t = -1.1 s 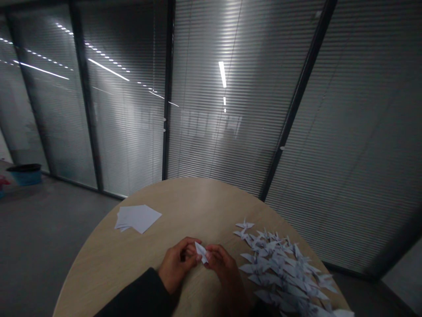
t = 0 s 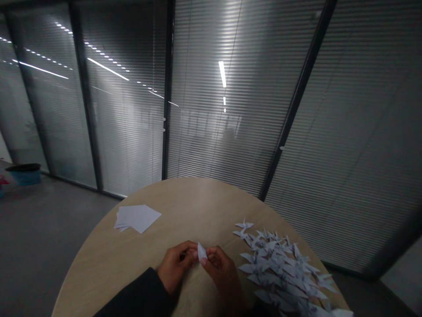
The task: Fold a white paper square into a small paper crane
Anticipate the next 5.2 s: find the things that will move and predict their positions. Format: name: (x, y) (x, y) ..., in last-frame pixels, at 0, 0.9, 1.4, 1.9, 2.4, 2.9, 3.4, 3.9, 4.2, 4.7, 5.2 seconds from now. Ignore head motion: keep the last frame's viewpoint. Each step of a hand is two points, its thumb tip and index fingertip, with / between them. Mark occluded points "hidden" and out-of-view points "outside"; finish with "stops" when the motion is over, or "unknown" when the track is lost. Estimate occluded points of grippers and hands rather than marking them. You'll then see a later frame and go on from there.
white folded paper crane: (202, 253) (200, 254) (201, 258) (201, 260) (199, 260) (197, 263) (196, 264) (196, 264) (197, 263) (201, 256) (202, 255)
left hand: (202, 252)/(202, 255) (204, 256)/(200, 257) (201, 257)/(200, 262) (203, 257)/(202, 259) (202, 257)/(201, 257) (202, 252)/(196, 260) (200, 249)/(195, 261) (200, 247)/(193, 265) (199, 246)/(193, 264) (200, 244)/(201, 255) (201, 246)/(201, 253)
right hand: (202, 258)/(203, 257) (198, 262)/(201, 263) (196, 269)/(202, 276) (198, 270)/(202, 278) (196, 269)/(195, 270) (193, 272)/(195, 282) (192, 274)/(193, 284) (192, 274)/(191, 285) (195, 270)/(193, 282) (201, 260)/(204, 266) (202, 259)/(207, 267)

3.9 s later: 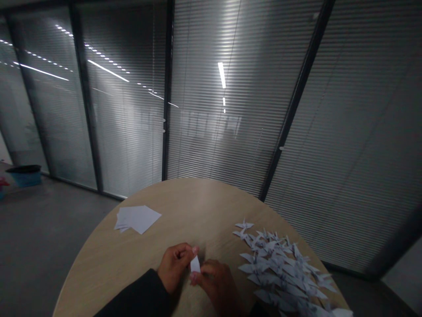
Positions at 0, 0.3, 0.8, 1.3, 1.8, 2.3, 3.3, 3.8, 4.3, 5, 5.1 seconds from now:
white folded paper crane: (195, 264) (197, 263) (200, 256) (201, 255) (201, 254) (199, 256) stops
left hand: (199, 247)/(193, 265) (198, 246)/(193, 264) (199, 244)/(201, 255) (200, 246)/(201, 253) (198, 243)/(200, 253) (198, 242)/(198, 253) (194, 238)/(194, 250) (192, 237)/(192, 249) (194, 244)/(197, 252) (192, 239)/(192, 250) (191, 238)/(191, 250)
right hand: (191, 274)/(191, 285) (195, 270)/(193, 282) (201, 260)/(204, 266) (202, 259)/(206, 267) (202, 259)/(204, 263) (198, 261)/(198, 261) (193, 270)/(194, 254) (195, 270)/(192, 254) (198, 265)/(192, 252) (197, 262)/(193, 256) (197, 262)/(193, 260)

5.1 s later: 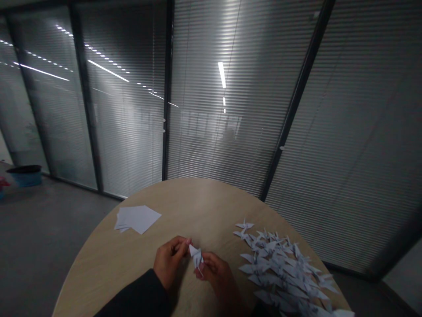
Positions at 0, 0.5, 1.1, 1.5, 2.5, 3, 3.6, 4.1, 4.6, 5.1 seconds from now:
white folded paper crane: (197, 258) (194, 256) (198, 254) (198, 255) (193, 257) (191, 262) (191, 265) (200, 249) stops
left hand: (191, 238)/(191, 251) (191, 236)/(186, 249) (192, 236)/(192, 250) (198, 242)/(194, 252) (193, 243)/(188, 248) (193, 247)/(191, 254) (193, 249)/(192, 256) (190, 240)/(191, 240) (192, 244)/(193, 242) (196, 244)/(195, 245)
right hand: (197, 262)/(194, 260) (198, 261)/(194, 268) (200, 258)/(199, 266) (198, 259)/(198, 267) (196, 265)/(195, 272) (194, 268)/(193, 278) (192, 274)/(191, 283) (209, 250)/(204, 259) (207, 253)/(208, 263) (217, 249)/(213, 259)

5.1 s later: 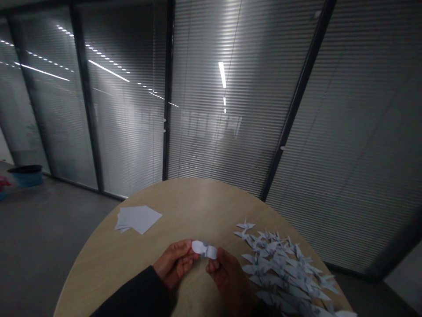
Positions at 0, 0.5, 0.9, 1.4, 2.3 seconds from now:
white folded paper crane: (204, 250) (206, 258) (202, 272) (199, 269) (201, 263)
left hand: (197, 244)/(197, 245) (192, 235)/(198, 237) (204, 265)/(206, 260) (203, 257)/(200, 262) (204, 255)/(200, 256)
right hand: (219, 250)/(214, 260) (215, 249)/(215, 260) (209, 258)/(209, 271) (209, 252)/(207, 250) (208, 257)/(208, 250)

